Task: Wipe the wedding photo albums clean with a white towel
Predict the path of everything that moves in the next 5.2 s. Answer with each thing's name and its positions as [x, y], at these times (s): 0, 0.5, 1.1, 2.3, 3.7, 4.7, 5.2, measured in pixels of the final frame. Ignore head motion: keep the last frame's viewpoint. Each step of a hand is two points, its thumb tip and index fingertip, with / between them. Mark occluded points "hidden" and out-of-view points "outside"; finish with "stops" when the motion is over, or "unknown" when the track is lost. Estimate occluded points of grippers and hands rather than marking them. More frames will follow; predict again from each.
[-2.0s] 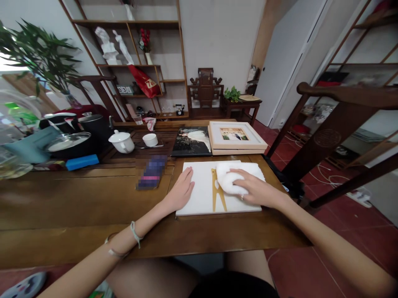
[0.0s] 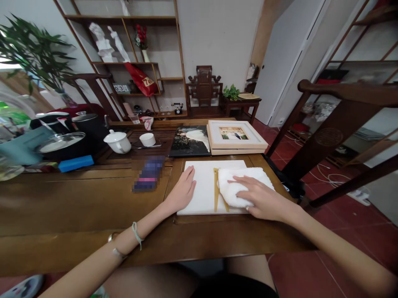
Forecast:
white towel: [241, 185] [237, 168] [241, 173] [242, 173] [231, 172] [221, 186] [202, 162]
right hand: [250, 206]/[236, 203] [240, 184]/[230, 179] [251, 188]/[239, 186] [260, 190]/[244, 187] [225, 186]/[213, 181] [217, 189]/[207, 188] [200, 159]/[195, 162]

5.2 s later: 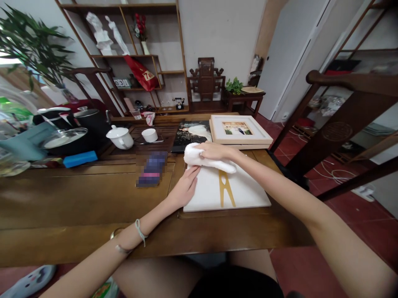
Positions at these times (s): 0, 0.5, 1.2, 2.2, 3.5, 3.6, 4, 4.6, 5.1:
white towel: [205, 157] [253, 166] [245, 162] [245, 162] [261, 211] [259, 200] [242, 164] [237, 182] [234, 192]
right hand: [203, 155]/[198, 158] [255, 167]/[243, 163] [252, 173]/[239, 170] [257, 174]/[245, 174] [289, 233]/[268, 238] [278, 216]/[262, 220] [239, 170]/[230, 169] [238, 197]/[223, 192] [234, 217]/[218, 213]

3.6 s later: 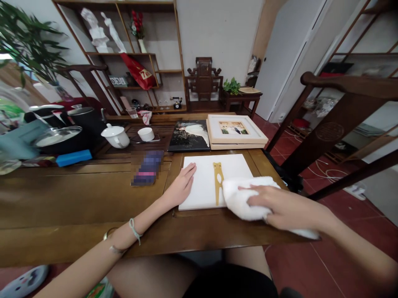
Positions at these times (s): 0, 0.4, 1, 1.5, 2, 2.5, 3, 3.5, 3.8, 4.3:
white towel: [252, 198] [237, 162] [231, 180] [229, 190] [223, 171] [218, 181] [217, 211] [206, 159] [202, 157] [241, 168]
right hand: [271, 213]/[255, 217] [234, 169]/[225, 167] [232, 195]/[218, 191] [228, 215]/[213, 211] [218, 184]/[207, 180] [213, 197]/[203, 191] [201, 242]/[193, 232] [205, 156]/[199, 159] [199, 156]/[194, 157] [245, 170]/[237, 171]

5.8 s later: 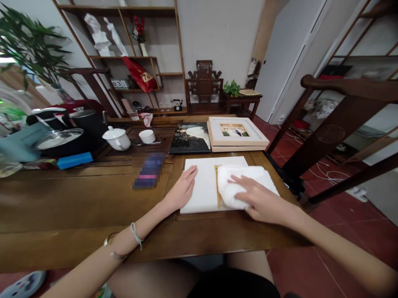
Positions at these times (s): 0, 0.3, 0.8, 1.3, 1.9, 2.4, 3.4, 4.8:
white towel: [243, 185] [244, 187] [239, 160] [250, 194] [249, 190] [241, 166] [227, 175] [209, 163]
right hand: [253, 207]/[237, 204] [262, 204]/[248, 208] [250, 173]/[244, 174] [273, 215]/[258, 217] [262, 215]/[247, 214] [238, 173]/[230, 172] [218, 194]/[207, 187] [206, 162]/[201, 165]

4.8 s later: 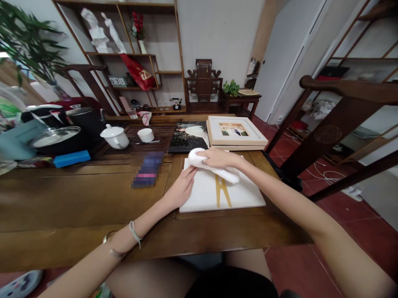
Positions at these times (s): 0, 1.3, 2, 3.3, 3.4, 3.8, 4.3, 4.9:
white towel: [209, 162] [253, 196] [241, 169] [249, 193] [246, 184] [244, 179] [241, 173] [249, 193]
right hand: [205, 161]/[201, 164] [271, 216]/[255, 220] [251, 185]/[239, 184] [251, 223]/[249, 215] [245, 212]/[243, 204] [240, 199]/[238, 197] [236, 193]/[238, 189] [248, 214]/[245, 214]

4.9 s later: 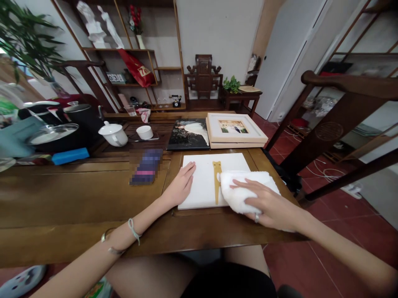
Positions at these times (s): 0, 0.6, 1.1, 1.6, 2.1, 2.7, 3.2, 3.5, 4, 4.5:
white towel: [248, 190] [232, 178] [225, 168] [232, 199] [225, 171] [221, 175] [220, 185] [221, 185] [221, 174] [225, 196]
right hand: [246, 212]/[243, 211] [226, 197]/[219, 196] [221, 181]/[220, 176] [247, 222]/[232, 224] [226, 188]/[215, 186] [214, 193]/[204, 186] [213, 202]/[205, 197] [219, 205]/[210, 201] [225, 187]/[212, 184] [233, 218]/[219, 217]

